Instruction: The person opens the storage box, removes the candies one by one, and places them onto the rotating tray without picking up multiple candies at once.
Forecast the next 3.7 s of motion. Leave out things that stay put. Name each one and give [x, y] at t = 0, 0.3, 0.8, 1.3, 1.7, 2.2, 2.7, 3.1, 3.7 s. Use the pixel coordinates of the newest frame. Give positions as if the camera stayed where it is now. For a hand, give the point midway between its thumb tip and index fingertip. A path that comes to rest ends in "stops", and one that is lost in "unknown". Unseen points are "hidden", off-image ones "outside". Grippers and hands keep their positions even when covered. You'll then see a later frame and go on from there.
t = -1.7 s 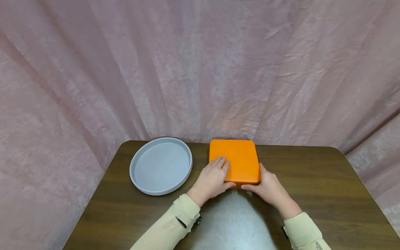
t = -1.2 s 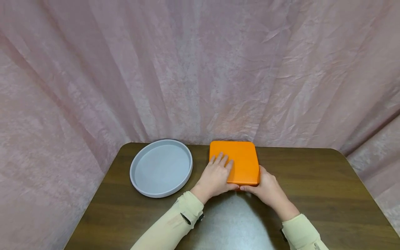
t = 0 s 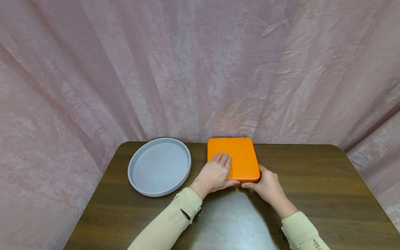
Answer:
left hand: [232, 168] [232, 168] [232, 168] [231, 167] [230, 166] [230, 167] [230, 161] [225, 164] [213, 164]

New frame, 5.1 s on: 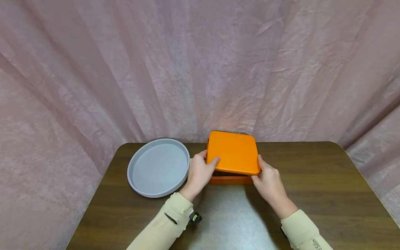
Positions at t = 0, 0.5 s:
right hand: [252, 162] [262, 152]

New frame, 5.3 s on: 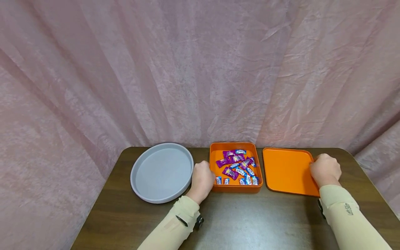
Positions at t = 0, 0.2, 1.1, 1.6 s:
right hand: [310, 163] [308, 160] [271, 154] [258, 167]

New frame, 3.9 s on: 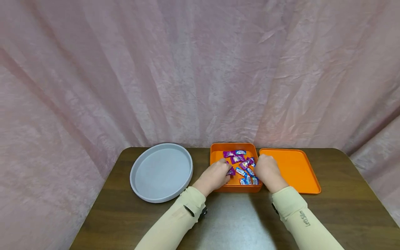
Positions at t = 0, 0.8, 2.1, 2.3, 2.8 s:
purple wrapped candy: [230, 171] [216, 157] [168, 160] [168, 161] hidden
left hand: [227, 174] [215, 157] [165, 161] [165, 160] [180, 143]

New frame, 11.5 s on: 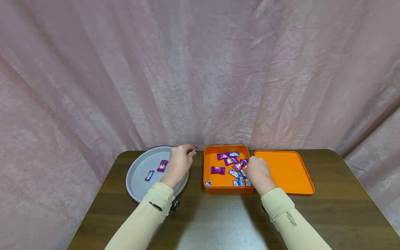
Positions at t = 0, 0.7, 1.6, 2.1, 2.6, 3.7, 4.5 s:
blue and white wrapped candy: [193, 150] [162, 162] [173, 166] stops
left hand: [194, 150] [163, 162] [170, 167] [178, 157] [218, 161] [220, 175] [221, 174]

